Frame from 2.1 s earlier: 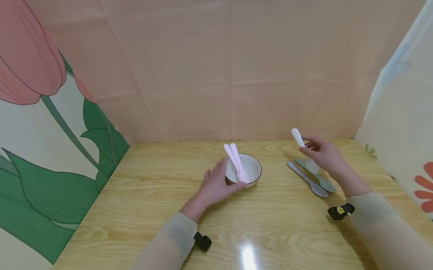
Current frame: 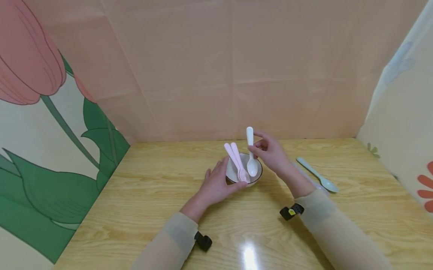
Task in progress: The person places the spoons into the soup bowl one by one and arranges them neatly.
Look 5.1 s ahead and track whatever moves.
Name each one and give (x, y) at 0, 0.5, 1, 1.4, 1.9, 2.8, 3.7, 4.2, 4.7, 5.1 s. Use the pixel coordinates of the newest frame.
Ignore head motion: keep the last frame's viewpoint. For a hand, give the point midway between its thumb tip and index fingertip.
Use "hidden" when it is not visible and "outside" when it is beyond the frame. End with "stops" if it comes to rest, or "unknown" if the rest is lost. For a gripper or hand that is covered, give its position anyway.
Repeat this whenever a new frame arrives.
white plastic spoon: (251, 152) (246, 158) (244, 160) (244, 161) stops
right hand: (258, 140) (253, 145) (251, 148) (251, 147) (250, 148) (250, 153) (257, 146) (269, 142) (287, 142) (302, 145)

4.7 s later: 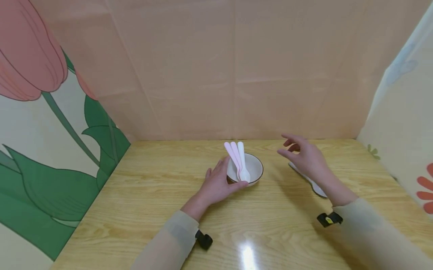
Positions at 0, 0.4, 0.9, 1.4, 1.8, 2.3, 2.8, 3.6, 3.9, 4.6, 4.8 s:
mint green plastic spoon: (318, 175) (318, 175) (318, 175) (318, 175) (318, 175) (318, 175) (318, 175) (319, 175) (319, 174) (313, 162) (308, 159)
right hand: (288, 143) (303, 146) (314, 150) (320, 157) (321, 159) (322, 161) (321, 163) (321, 165) (320, 163) (314, 150) (311, 146)

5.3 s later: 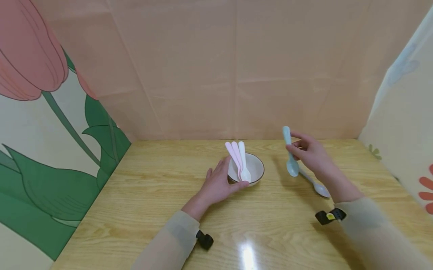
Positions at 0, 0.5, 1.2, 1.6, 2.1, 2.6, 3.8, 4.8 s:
mint green plastic spoon: (290, 151) (272, 151) (254, 153) (251, 158) (249, 159) (249, 160) stops
right hand: (295, 139) (279, 138) (265, 137) (260, 141) (259, 143) (258, 145) (256, 152) (270, 148)

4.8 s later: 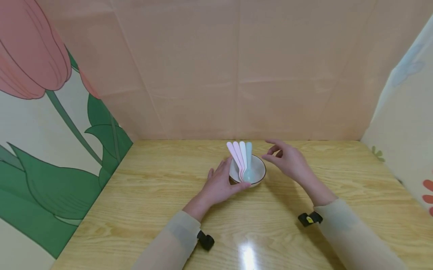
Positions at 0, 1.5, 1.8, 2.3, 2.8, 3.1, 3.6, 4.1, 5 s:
gray-blue plastic spoon: (313, 181) (313, 181) (313, 181) (313, 181) (313, 181) (313, 181) (313, 181) (311, 178) (290, 156)
right hand: (272, 149) (305, 159) (307, 162) (312, 166) (314, 169) (314, 170) (313, 171) (309, 167) (294, 141)

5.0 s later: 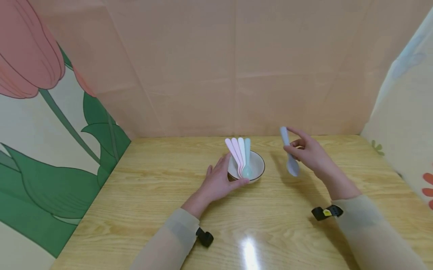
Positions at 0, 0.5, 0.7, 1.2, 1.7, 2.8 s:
gray-blue plastic spoon: (289, 151) (270, 146) (264, 146) (255, 152) (252, 156) (250, 160)
right hand: (293, 136) (278, 130) (274, 130) (265, 135) (262, 140) (261, 145)

